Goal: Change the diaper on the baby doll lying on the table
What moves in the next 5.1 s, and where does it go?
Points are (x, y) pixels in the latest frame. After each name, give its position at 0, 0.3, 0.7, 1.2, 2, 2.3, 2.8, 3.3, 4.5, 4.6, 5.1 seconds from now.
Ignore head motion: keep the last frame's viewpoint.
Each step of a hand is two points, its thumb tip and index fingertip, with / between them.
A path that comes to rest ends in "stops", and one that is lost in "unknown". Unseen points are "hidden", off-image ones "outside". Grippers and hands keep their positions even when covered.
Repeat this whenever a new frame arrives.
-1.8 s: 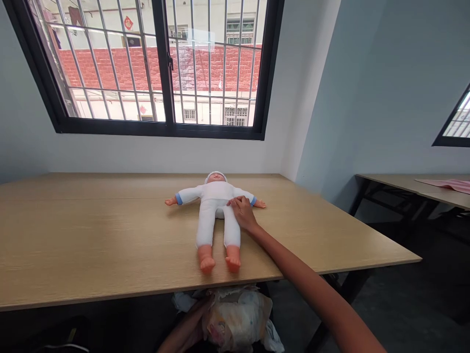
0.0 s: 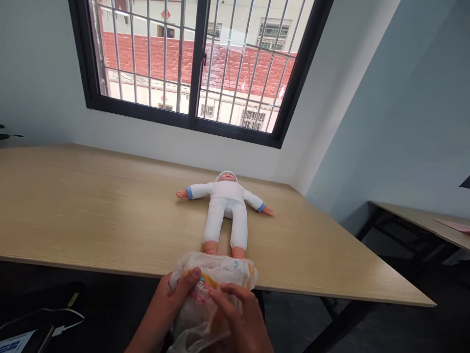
baby doll in white outfit: (227, 198) (227, 198) (227, 198) (227, 198) (227, 197) (226, 197) (229, 189) (233, 189) (227, 197) stops
white diaper with orange band: (209, 299) (213, 311) (221, 313) (225, 307) (237, 292) (295, 267) (299, 203) (251, 224) (236, 222) (234, 222) (227, 230)
left hand: (202, 269)/(204, 275) (206, 270)/(208, 276) (214, 284)/(211, 287) (204, 273)/(208, 270) (219, 225)/(238, 239) (219, 205)/(238, 224) (237, 157)/(251, 167) (242, 141)/(258, 154) (222, 225)/(242, 241) (222, 228)/(241, 244) (214, 245)/(235, 250)
right hand: (207, 333)/(209, 299) (255, 285)/(254, 272) (283, 286)/(282, 273) (239, 308)/(237, 306) (252, 294)/(241, 270) (305, 211)/(304, 218) (291, 219)/(293, 221) (242, 249)/(234, 240) (228, 260)/(218, 240) (233, 259)/(225, 238) (257, 218)/(256, 222)

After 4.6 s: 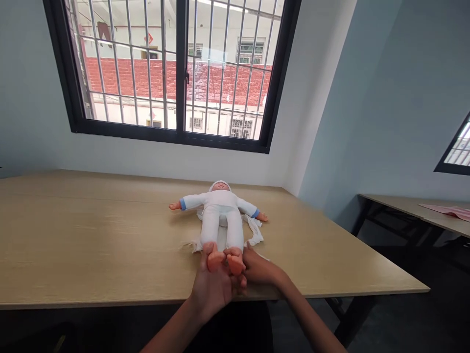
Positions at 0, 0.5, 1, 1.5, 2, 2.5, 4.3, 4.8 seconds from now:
white diaper with orange band: (229, 233) (223, 242) (219, 241) (222, 247) (222, 247) (222, 247) (225, 218) (225, 215)
left hand: (216, 242)/(237, 256) (210, 260)/(232, 263) (206, 264)/(228, 264) (221, 239)/(219, 243) (200, 236)/(207, 239) (203, 237)/(207, 241) (195, 197)/(210, 207) (212, 205)/(213, 205)
right hand: (232, 272)/(222, 251) (252, 226)/(252, 230) (243, 215)/(240, 215) (223, 240)/(223, 235) (247, 246)/(233, 244) (239, 244)/(231, 248) (241, 209)/(242, 214) (241, 206)/(240, 213)

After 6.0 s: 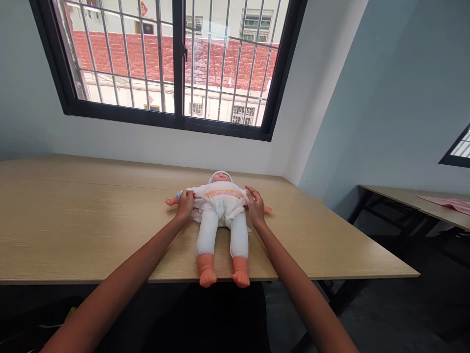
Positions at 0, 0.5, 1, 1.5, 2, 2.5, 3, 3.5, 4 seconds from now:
left hand: (193, 194)/(194, 196) (213, 194)/(218, 190) (212, 196)/(216, 195) (212, 195)/(212, 184) (260, 221)/(260, 218) unknown
right hand: (248, 192)/(245, 188) (236, 194)/(230, 188) (242, 194)/(236, 199) (245, 228)/(245, 226) unknown

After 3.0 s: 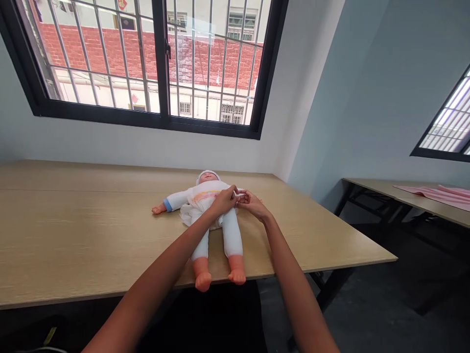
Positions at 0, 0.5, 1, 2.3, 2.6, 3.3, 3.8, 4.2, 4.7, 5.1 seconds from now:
left hand: (237, 198)/(239, 199) (233, 204)/(237, 199) (240, 201)/(237, 205) (244, 207)/(238, 214) (245, 209)/(241, 216) (249, 222)/(248, 227) (251, 226)/(245, 233) (252, 222)/(250, 223) (252, 217)/(247, 211) (188, 203)/(187, 203)
right hand: (235, 206)/(235, 195) (243, 197)/(244, 193) (246, 192)/(249, 194) (248, 193)/(253, 195) (245, 190)/(255, 192) (227, 197)/(235, 197) (233, 192)/(243, 196) (239, 187)/(238, 187) (249, 187)/(247, 188) (237, 192)/(237, 194)

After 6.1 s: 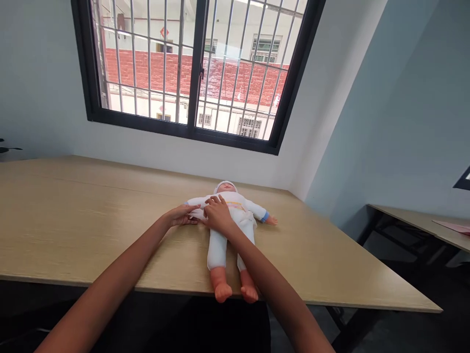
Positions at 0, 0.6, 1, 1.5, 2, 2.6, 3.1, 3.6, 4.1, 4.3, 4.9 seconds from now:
left hand: (203, 208)/(202, 209) (201, 213)/(201, 207) (207, 207)/(205, 201) (205, 201)/(206, 197) (218, 217)/(221, 202) (218, 218)/(222, 204) (218, 217)/(222, 202) (217, 217)/(222, 204) (216, 214)/(219, 208) (216, 213)/(215, 212) (211, 208)/(204, 209)
right hand: (202, 221)/(204, 217) (214, 211)/(209, 210) (202, 216)/(208, 209) (209, 204)/(206, 206) (225, 196)/(220, 200) (231, 203)/(229, 205) (228, 202)/(228, 204) (236, 209)/(232, 201) (238, 201)/(236, 199) stops

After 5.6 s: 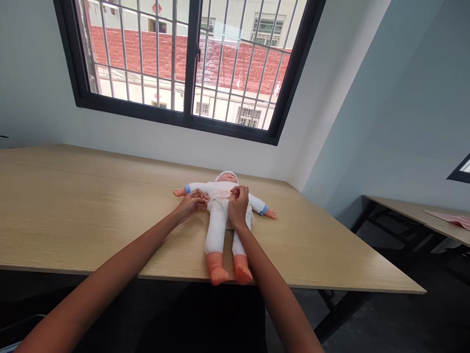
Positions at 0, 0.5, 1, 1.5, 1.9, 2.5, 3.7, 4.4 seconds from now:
right hand: (236, 195)/(233, 194) (234, 196)/(230, 194) (234, 195)/(230, 194) (214, 199)/(212, 198) (206, 204)/(205, 200) (209, 202)/(204, 198) stops

